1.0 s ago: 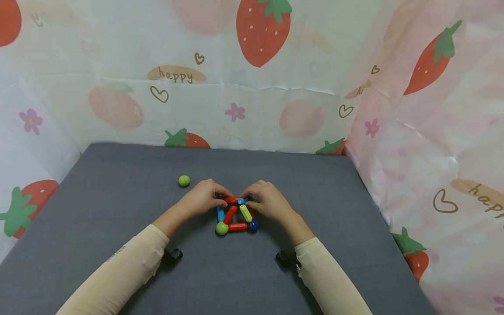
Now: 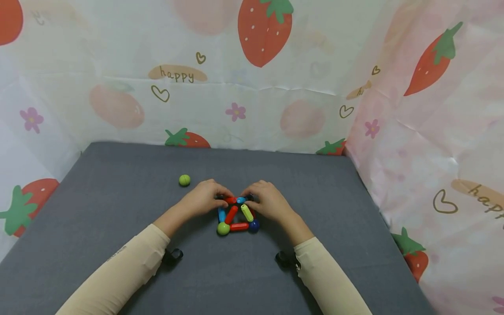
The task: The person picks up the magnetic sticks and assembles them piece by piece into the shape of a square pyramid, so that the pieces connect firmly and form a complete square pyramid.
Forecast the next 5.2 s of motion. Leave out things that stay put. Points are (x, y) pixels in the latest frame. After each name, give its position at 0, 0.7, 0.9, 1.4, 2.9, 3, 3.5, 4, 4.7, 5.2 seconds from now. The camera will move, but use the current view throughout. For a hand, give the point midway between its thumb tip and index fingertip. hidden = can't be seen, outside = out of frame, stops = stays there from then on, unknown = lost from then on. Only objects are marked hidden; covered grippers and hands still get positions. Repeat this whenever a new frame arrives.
light green magnetic ball: (184, 180) (184, 180) (184, 180) (184, 180) (184, 180) (184, 180) (185, 181) (185, 180) (185, 178) (200, 174)
left hand: (230, 199) (229, 199) (229, 199) (230, 198) (201, 172) (198, 171) (188, 173) (188, 177) (190, 177) (202, 174)
right hand: (240, 198) (250, 199) (253, 204) (254, 218) stops

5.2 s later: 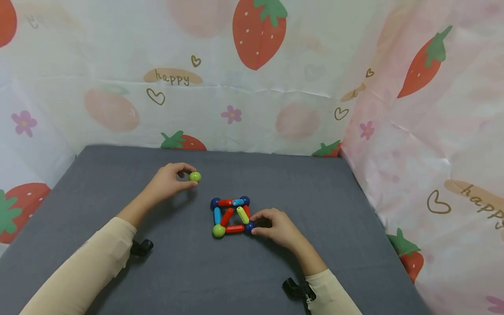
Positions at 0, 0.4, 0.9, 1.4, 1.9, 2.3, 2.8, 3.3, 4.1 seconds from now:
light green magnetic ball: (195, 177) (207, 183) (220, 193) (230, 198) (233, 203) stops
left hand: (198, 177) (209, 183) (221, 193) (230, 198) stops

